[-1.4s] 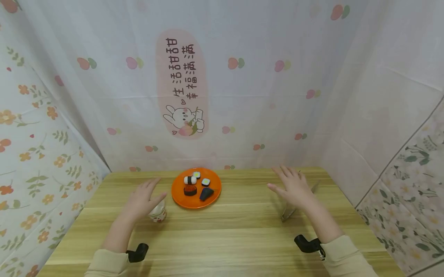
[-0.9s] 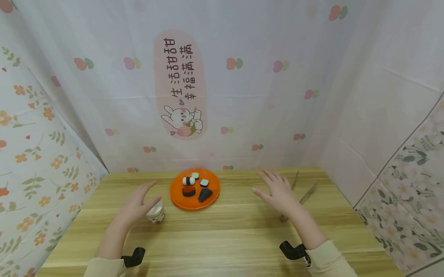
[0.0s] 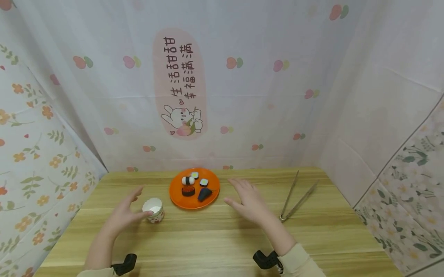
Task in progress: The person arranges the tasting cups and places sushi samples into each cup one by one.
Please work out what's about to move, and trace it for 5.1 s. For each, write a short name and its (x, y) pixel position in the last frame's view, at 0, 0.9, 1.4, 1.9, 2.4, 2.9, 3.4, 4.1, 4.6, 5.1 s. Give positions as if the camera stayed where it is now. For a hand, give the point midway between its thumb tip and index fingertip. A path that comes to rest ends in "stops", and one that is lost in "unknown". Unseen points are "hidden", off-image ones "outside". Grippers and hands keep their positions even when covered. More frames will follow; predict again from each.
stack of patterned paper cups: (153, 210) (153, 210) (153, 210) (153, 210) (153, 210) (153, 210) (153, 212) (154, 215) (158, 216) (164, 217)
left hand: (149, 200) (146, 205) (148, 208) (152, 209) (151, 212) (152, 214) (153, 215) (155, 218) (159, 220) (165, 220)
right hand: (228, 189) (195, 199) (182, 204) (171, 207) (166, 209) (164, 212) (161, 214) (162, 213) (165, 214) (171, 214)

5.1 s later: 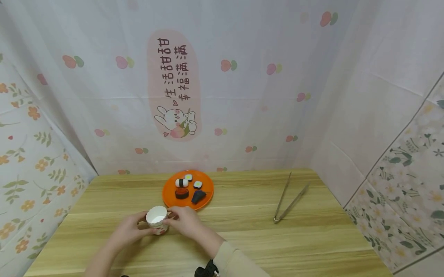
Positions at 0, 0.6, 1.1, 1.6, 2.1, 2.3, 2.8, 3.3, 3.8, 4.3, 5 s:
stack of patterned paper cups: (157, 220) (165, 220) (175, 220) (188, 221) (198, 222) (200, 222) (207, 220) stops
left hand: (158, 223) (165, 223) (176, 225) (189, 226) (199, 226) (202, 226) (208, 223) stops
right hand: (165, 218) (173, 218) (183, 219) (195, 221) (205, 221) (209, 221) (215, 219) (215, 219) (214, 218) (215, 224) (216, 224)

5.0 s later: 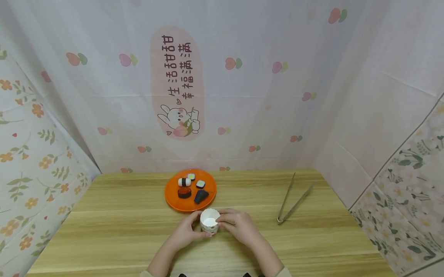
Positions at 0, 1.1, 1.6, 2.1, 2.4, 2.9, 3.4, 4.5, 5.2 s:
white paper cup with red pattern: (210, 218) (222, 201) (229, 195) stops
right hand: (219, 224) (230, 207) (235, 200) (236, 201) (237, 203) (237, 201) (235, 203) (220, 225) (219, 227)

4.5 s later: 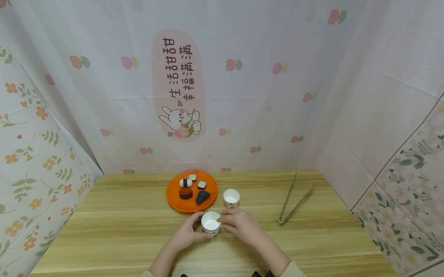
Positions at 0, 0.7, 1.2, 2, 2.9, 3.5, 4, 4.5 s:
white paper cup with faint pattern: hidden (211, 221) (212, 219) (212, 218) (218, 209) (235, 195) (247, 191) (252, 193)
right hand: (221, 225) (220, 228) (222, 224) (221, 224) (228, 215) (245, 202) (254, 197) (259, 199)

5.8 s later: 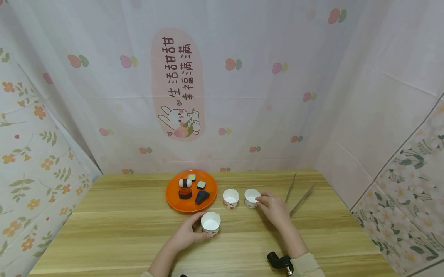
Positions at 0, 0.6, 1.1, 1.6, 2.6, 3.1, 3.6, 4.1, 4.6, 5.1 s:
right hand: (258, 203) (257, 201) (249, 204) (237, 212) (221, 228) (220, 231) (220, 230) (220, 229) (221, 227) (226, 222)

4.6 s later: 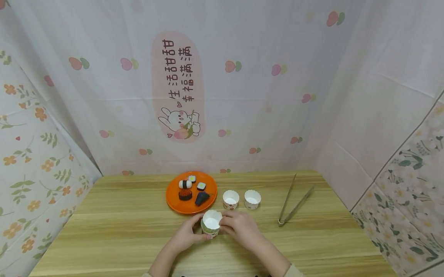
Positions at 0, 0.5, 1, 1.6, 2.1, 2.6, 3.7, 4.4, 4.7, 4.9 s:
green paper cup: (212, 221) (216, 217) (223, 212) (231, 211) (234, 215) (234, 219) stops
right hand: (221, 229) (226, 224) (233, 220) (240, 219) (242, 223) (243, 226) (242, 226) (238, 223) (232, 224) (228, 227)

